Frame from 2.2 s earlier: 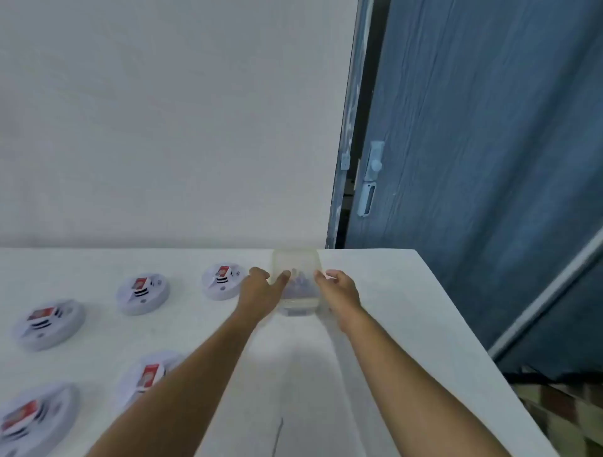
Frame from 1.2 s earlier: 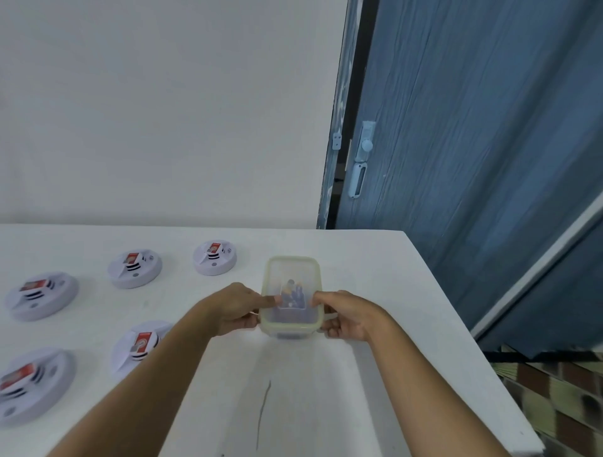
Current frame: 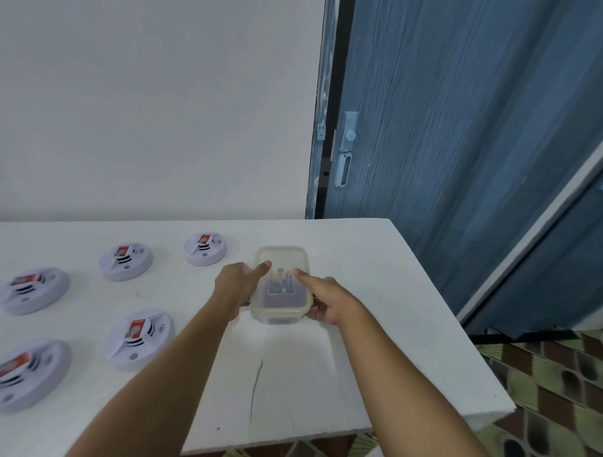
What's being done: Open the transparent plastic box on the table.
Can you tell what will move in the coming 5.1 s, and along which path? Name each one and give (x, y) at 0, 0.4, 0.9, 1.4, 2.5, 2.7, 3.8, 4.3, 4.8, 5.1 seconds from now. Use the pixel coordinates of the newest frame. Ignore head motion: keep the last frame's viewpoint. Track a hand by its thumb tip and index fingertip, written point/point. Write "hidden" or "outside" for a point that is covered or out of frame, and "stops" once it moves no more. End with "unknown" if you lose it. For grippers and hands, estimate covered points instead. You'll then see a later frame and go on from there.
transparent plastic box: (281, 292) (281, 291) (283, 291) (284, 289) (285, 285) (281, 292) (275, 286) (276, 277) stops
clear lid with green rim: (281, 281) (281, 281) (284, 282) (283, 281) (282, 279) (281, 281) (277, 274) (277, 266) (284, 253) (288, 284)
left hand: (267, 259)/(255, 283) (268, 258)/(255, 281) (271, 266)/(263, 252) (287, 315)/(274, 283) (295, 300)/(279, 285) (278, 257)/(275, 260) (273, 233)/(279, 236) (259, 252)/(247, 272) (268, 241)/(248, 235) (256, 272)/(250, 281)
right hand: (291, 271)/(292, 289) (288, 275)/(294, 286) (290, 272)/(296, 277) (298, 270)/(299, 276) (312, 268)/(303, 274) (302, 255)/(298, 267) (292, 249)/(300, 258) (290, 240)/(296, 260) (308, 231)/(313, 235) (328, 260)/(322, 276)

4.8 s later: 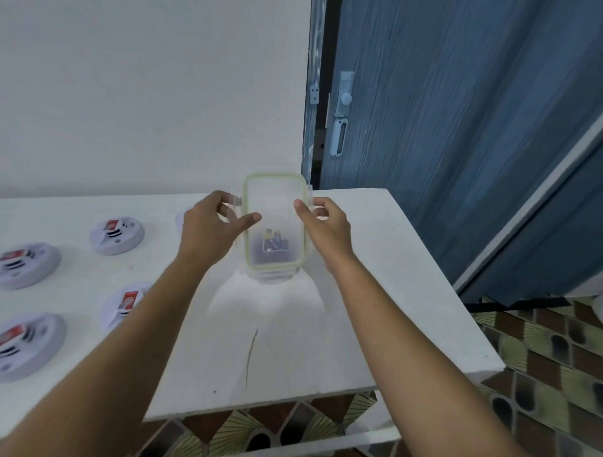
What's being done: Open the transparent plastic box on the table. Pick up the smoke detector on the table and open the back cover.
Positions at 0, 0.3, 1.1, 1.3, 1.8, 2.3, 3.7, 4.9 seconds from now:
transparent plastic box: (275, 245) (275, 245) (275, 245) (275, 245) (271, 244) (274, 224) (270, 219) (270, 219)
clear lid with green rim: (275, 221) (280, 252) (273, 326) (277, 322) (276, 322) (269, 304) stops
round white smoke detector: (130, 304) (130, 304) (130, 304) (130, 304) (130, 304) (130, 304) (153, 275) (232, 247)
white smoke detector back cover: hidden hidden hidden hidden hidden hidden (161, 275) (227, 244)
left hand: (258, 210)/(238, 203) (246, 240)/(240, 249) (253, 312)/(234, 297) (258, 308)/(234, 296) (249, 250)/(246, 257) (257, 221)/(250, 237) (151, 250)/(178, 258) (243, 254)/(216, 220)
right hand: (300, 199)/(306, 203) (321, 228)/(315, 245) (309, 306)/(307, 293) (312, 301)/(317, 289) (314, 291)/(306, 291) (312, 273)/(303, 274) (192, 247)/(185, 249) (252, 220)/(227, 226)

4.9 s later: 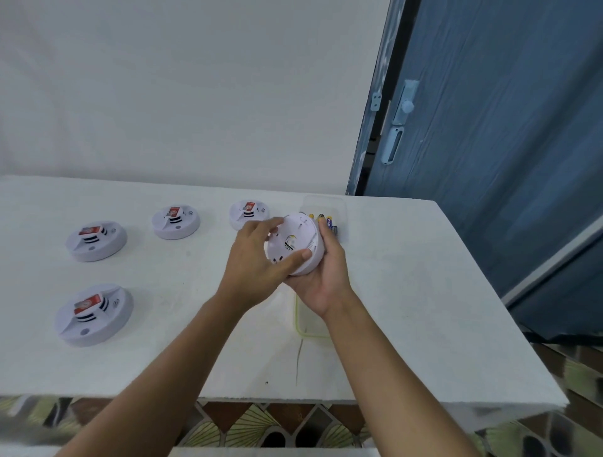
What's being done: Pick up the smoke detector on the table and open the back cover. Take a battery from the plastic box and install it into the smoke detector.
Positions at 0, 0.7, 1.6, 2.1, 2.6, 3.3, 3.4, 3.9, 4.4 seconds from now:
round white smoke detector: (297, 245) (295, 247) (306, 258) (319, 258) (330, 258) (337, 255) (343, 255) (381, 265) (377, 265)
white smoke detector back cover: (290, 241) (284, 244) (230, 276) (226, 286) stops
black AA battery: hidden hidden (298, 261) (307, 261) (318, 262) (324, 258) (324, 248) (327, 266) hidden
black AA battery: hidden hidden (293, 267) (301, 268) (313, 269) (322, 269) (326, 266) (362, 271) (356, 271)
left hand: (306, 252)/(281, 218) (293, 248)/(280, 229) (251, 282)/(232, 255) (304, 265)/(301, 253) (314, 260)/(309, 252) (331, 257)/(312, 247) (326, 250)/(314, 239) (324, 267)/(328, 262) (339, 257)/(341, 243)
right hand: (315, 220)/(286, 224) (301, 222)/(291, 218) (323, 238)/(297, 233) (335, 240)/(308, 235) (346, 238)/(328, 234) (353, 237)/(337, 227) (359, 237)/(344, 229) (400, 248)/(386, 241) (393, 247)/(382, 241)

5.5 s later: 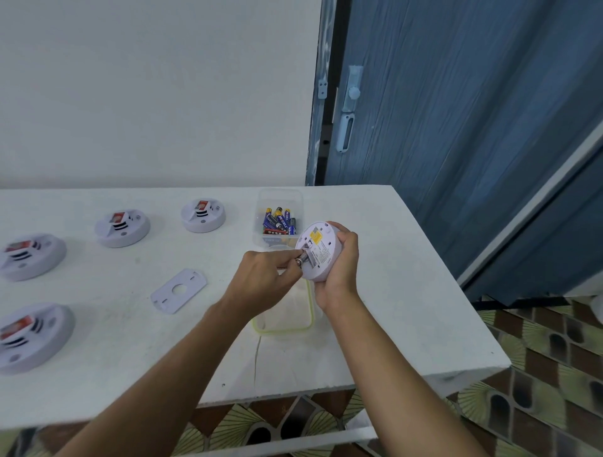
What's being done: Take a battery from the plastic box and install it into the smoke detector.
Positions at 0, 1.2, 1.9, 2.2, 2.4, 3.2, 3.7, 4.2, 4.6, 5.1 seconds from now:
round white smoke detector: (318, 251) (323, 246) (333, 229) (333, 228) (331, 229) (323, 232) (317, 237) (323, 242) (333, 243) (336, 239)
black AA battery: (302, 258) (279, 270) stops
red AA battery: hidden hidden hidden hidden (292, 202) (299, 225) (303, 240) (312, 249) (323, 248) (326, 242)
left hand: (291, 261)/(301, 252) (275, 271)/(281, 259) (277, 222)/(278, 223) (285, 219)/(283, 219) (292, 200)/(290, 201) (304, 230)/(303, 215) (304, 229)/(297, 226) (306, 238)/(307, 243) (314, 249)/(319, 237) (301, 225)/(317, 230)
right hand: (333, 232)/(321, 224) (337, 226)/(326, 222) (348, 210)/(336, 206) (350, 211)/(338, 205) (347, 211)/(333, 207) (338, 216)/(322, 208) (333, 221)/(316, 210) (338, 227)/(319, 216) (348, 226)/(329, 219) (352, 223)/(337, 215)

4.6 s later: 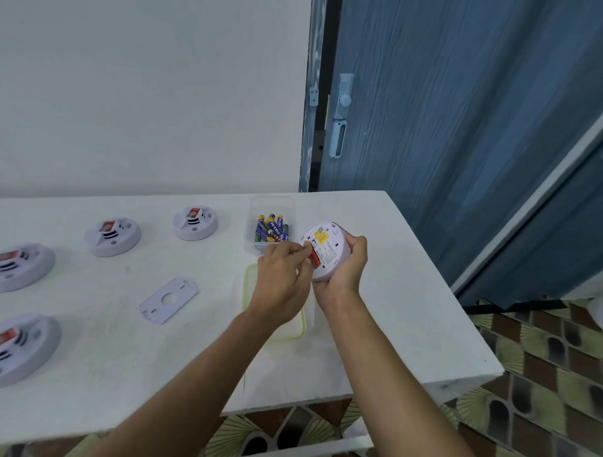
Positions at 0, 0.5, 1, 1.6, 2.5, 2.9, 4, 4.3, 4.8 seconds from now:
round white smoke detector: (324, 251) (327, 246) (334, 240) (333, 235) (323, 237) (308, 240) (282, 248) (272, 251) (244, 257)
red AA battery: (313, 255) (317, 250) (326, 243) (326, 238) (314, 240) (299, 243) (273, 254) (262, 256) (235, 262)
red AA battery: hidden hidden hidden hidden (293, 211) (282, 227) (266, 259) (256, 260) (230, 268)
left hand: (304, 257)/(309, 244) (291, 233)/(308, 238) (278, 235)/(282, 236) (277, 235)/(280, 233) (288, 214)/(297, 207) (285, 224)/(286, 209) (278, 273)/(260, 262) (267, 273)/(243, 267) (192, 301)/(169, 268)
right hand: (339, 233)/(319, 226) (342, 230)/(328, 222) (352, 223)/(338, 215) (349, 218)/(335, 212) (341, 221)/(325, 214) (326, 224)/(307, 216) (303, 230)/(280, 221) (290, 232)/(270, 221) (261, 236)/(239, 227)

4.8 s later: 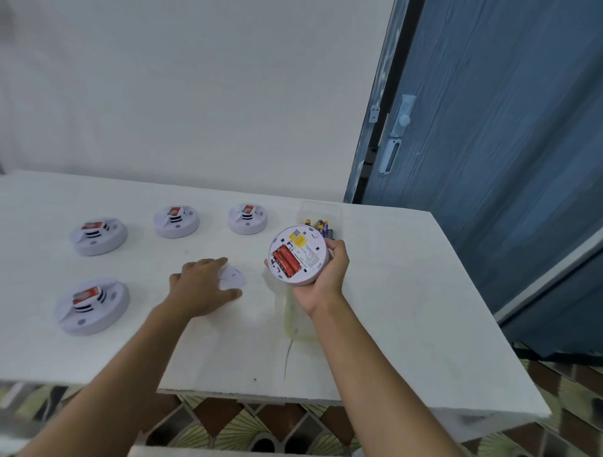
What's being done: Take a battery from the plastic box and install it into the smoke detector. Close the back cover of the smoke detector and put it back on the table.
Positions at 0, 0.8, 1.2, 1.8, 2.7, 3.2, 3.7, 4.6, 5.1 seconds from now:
round white smoke detector: (298, 254) (282, 257) (283, 257) (283, 256) (286, 263) (284, 248) (271, 239) (269, 230) (268, 231)
white smoke detector back cover: (226, 278) (255, 244) (274, 254) (276, 254) (281, 259) hidden hidden hidden hidden
red AA battery: (289, 258) (275, 267) hidden hidden hidden hidden hidden hidden hidden
red AA battery: (284, 263) (270, 274) hidden hidden hidden hidden hidden hidden hidden
left hand: (242, 289)/(223, 256) (267, 258)/(253, 221) (289, 260)/(271, 231) (288, 259)/(270, 227) (289, 266)/(278, 235) (275, 262)/(273, 241) (247, 231)/(264, 230) (266, 251)/(251, 212) (265, 252)/(249, 212)
right hand: (316, 238)/(296, 227) (297, 239)/(278, 231) (297, 235)/(278, 228) (298, 233)/(280, 228) (301, 238)/(275, 241) (309, 228)/(281, 236) (292, 233)/(286, 233) (288, 231)/(285, 231) (286, 233)/(283, 233)

